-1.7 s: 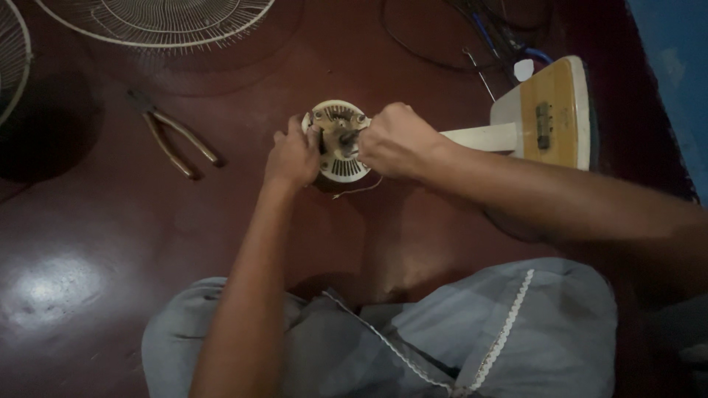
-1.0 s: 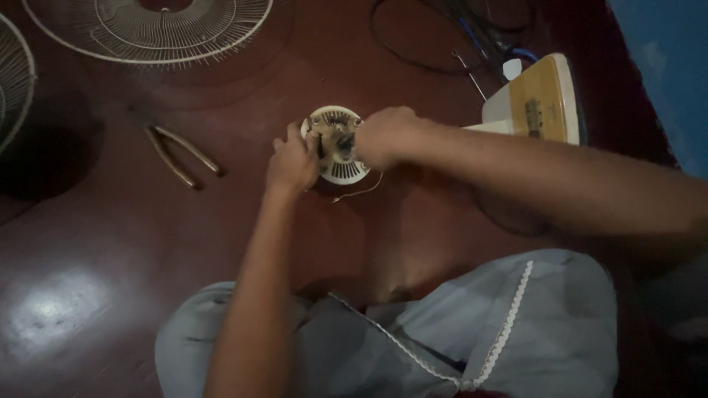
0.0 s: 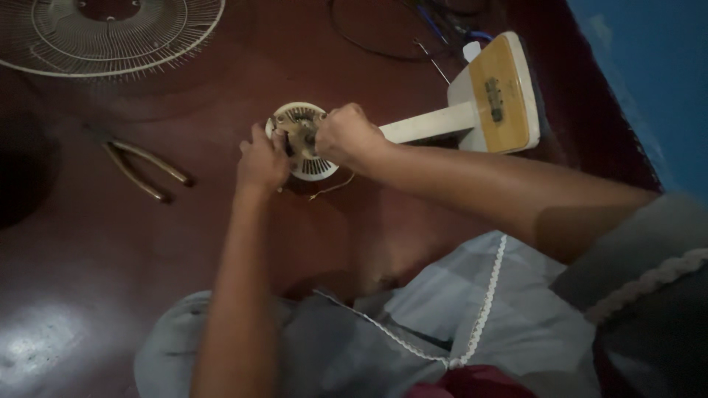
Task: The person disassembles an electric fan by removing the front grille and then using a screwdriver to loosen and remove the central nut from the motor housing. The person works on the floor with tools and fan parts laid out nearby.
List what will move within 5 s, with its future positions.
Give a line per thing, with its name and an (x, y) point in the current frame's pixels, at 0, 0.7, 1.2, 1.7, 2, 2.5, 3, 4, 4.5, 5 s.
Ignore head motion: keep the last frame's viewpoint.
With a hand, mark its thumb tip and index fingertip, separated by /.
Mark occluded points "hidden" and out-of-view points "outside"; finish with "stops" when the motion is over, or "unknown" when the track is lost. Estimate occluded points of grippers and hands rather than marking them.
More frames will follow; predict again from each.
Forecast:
green-handled screwdriver: (331, 151) (350, 168) (381, 275) (372, 224) (407, 138) (349, 144) (345, 146) (337, 148) (333, 146) (350, 133)
left hand: (278, 130)/(260, 124) (279, 132)/(263, 124) (276, 130)/(259, 124) (272, 132)/(260, 127) (274, 134)/(259, 130) (279, 139)/(264, 132) (279, 137)/(265, 132) (278, 136)/(264, 129) (301, 147)/(289, 109) (326, 163)/(329, 150)
right hand: (344, 139)/(349, 139) (354, 144)/(349, 140) (366, 244)/(355, 216) (365, 221)/(359, 201) (402, 121)/(397, 122) (352, 162)/(335, 143) (351, 154)/(349, 141) (349, 162)/(345, 155) (341, 162)/(342, 152) (332, 142)/(343, 125)

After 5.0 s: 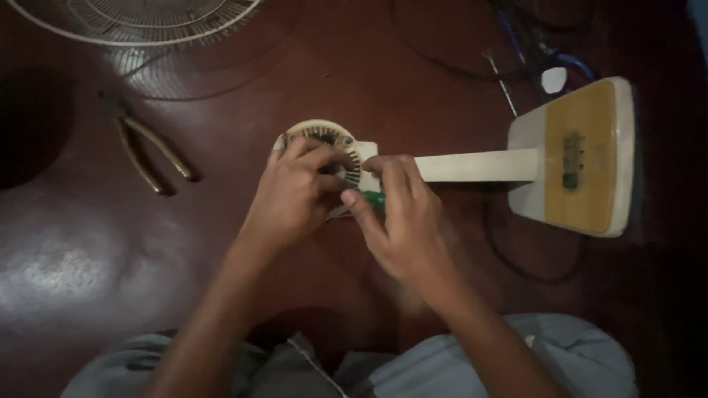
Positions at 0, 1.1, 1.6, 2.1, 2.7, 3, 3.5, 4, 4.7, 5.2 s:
green-handled screwdriver: (372, 199) (360, 194) (360, 195) (357, 196) (352, 198) (353, 198) (354, 196) (351, 199) (348, 198) (346, 196)
left hand: (341, 201)/(348, 186) (301, 148)/(281, 126) (297, 149)/(283, 125) (297, 150)/(282, 126) (296, 147)/(280, 126) (296, 147)/(281, 125) (296, 148)/(281, 126) (297, 148)/(280, 126) (331, 204)/(351, 183) (327, 199)/(348, 176)
right hand: (350, 189)/(369, 168) (360, 188)/(370, 180) (366, 187)/(373, 180) (364, 187)/(372, 181) (350, 195)/(363, 190) (356, 195)/(368, 190) (360, 192)/(370, 185) (360, 188)/(364, 186) (355, 199)/(358, 187) (355, 194)/(371, 182)

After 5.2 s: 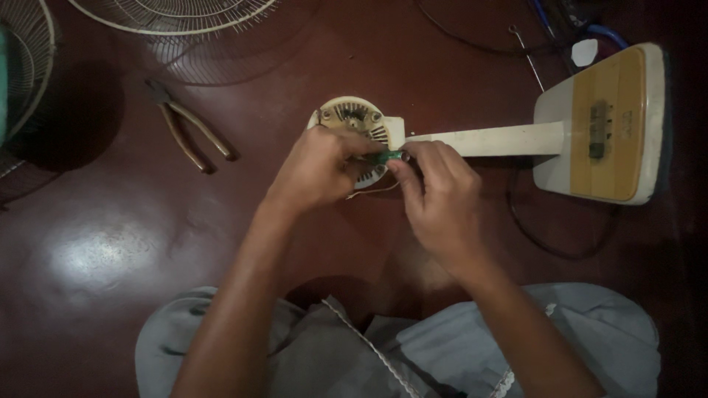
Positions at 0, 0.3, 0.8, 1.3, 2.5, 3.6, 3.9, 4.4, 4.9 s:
green-handled screwdriver: (384, 157) (387, 154) (384, 155) (400, 152) (385, 160) (385, 157) (378, 158) (385, 156) (400, 146)
left hand: (361, 168)/(381, 145) (348, 141)/(367, 119) (365, 170)/(378, 143) (358, 145)/(366, 126) (354, 166)/(374, 148) (355, 164)/(368, 140) (364, 172)/(379, 149) (363, 167)/(375, 141) (338, 141)/(339, 118)
right hand: (389, 159)/(404, 149) (401, 157)/(401, 140) (406, 166)/(385, 151) (409, 151)/(414, 140) (400, 165)/(405, 154) (413, 166)/(395, 160) (400, 166)/(390, 158) (405, 162)/(398, 148) (422, 149)/(415, 139)

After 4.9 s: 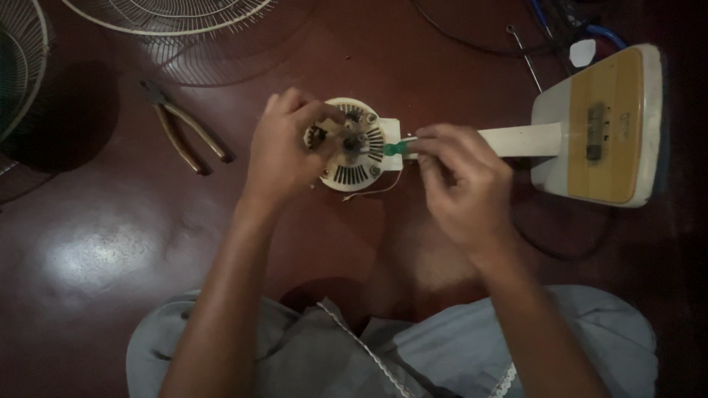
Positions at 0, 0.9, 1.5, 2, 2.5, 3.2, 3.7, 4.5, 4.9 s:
green-handled screwdriver: (398, 148) (390, 155) (388, 158) stops
left hand: (335, 142)/(336, 119) (340, 145)/(332, 126) (340, 147)/(340, 132) (374, 175)/(379, 153) (360, 160)/(367, 143) (366, 173)/(373, 149) stops
right hand: (420, 151)/(413, 141) (410, 157)/(404, 151) (408, 160)/(401, 155) (396, 167)/(395, 151) (404, 162)/(401, 151) (389, 165)/(396, 145) (391, 173)/(389, 148) (386, 172)/(395, 151) (400, 175)/(386, 158)

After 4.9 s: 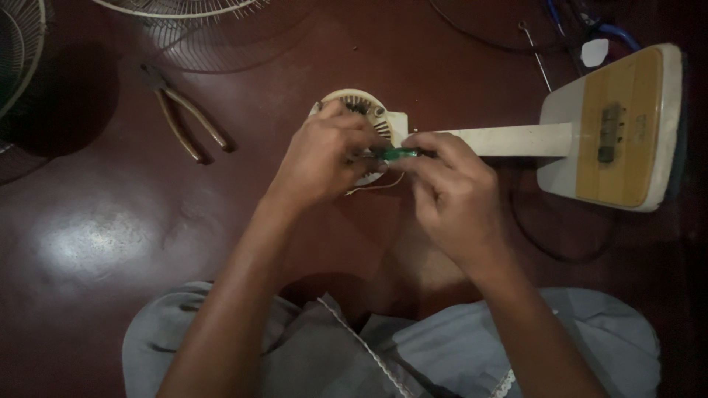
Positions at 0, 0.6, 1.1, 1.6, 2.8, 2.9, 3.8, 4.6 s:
green-handled screwdriver: (393, 154) (440, 133) (424, 145) (402, 147) (392, 156) (391, 152) (398, 148) (428, 134)
left hand: (376, 168)/(384, 145) (351, 128)/(350, 109) (350, 158)/(361, 148) (348, 146)/(359, 135) (384, 170)/(390, 147) (386, 168)/(390, 147) (381, 160)/(387, 140) (349, 139)/(359, 125)
right hand: (411, 170)/(397, 152) (458, 133)/(463, 117) (448, 132)/(452, 120) (419, 146)/(424, 135) (410, 171)/(399, 166) (413, 167)/(411, 156) (407, 156)/(420, 138) (453, 138)/(450, 128)

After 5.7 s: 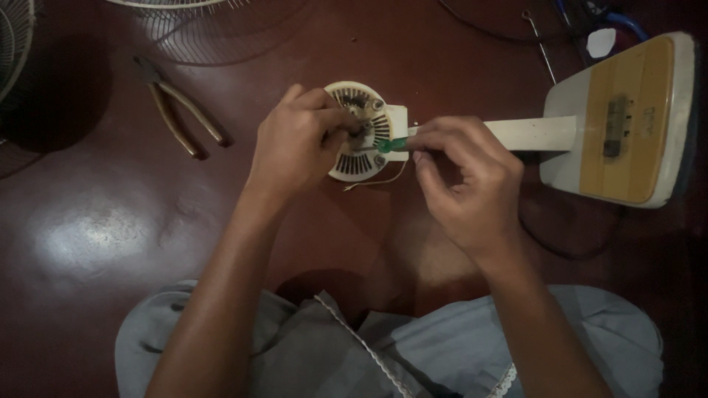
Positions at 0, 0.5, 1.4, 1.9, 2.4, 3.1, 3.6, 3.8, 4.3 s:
left hand: (343, 131)/(354, 123) (343, 130)/(353, 122) (342, 133)/(355, 121) (343, 130)/(355, 122) (343, 135)/(355, 122) (343, 136)/(356, 127) (354, 149)/(369, 129) (373, 159)/(383, 134) (379, 157)/(385, 134)
right hand: (420, 151)/(413, 142) (419, 152)/(407, 143) (418, 149)/(406, 143) (422, 148)/(409, 139) (420, 150)/(407, 140) (419, 150)/(407, 144) (417, 152)/(403, 144) (415, 152)/(401, 141) (402, 151)/(407, 136)

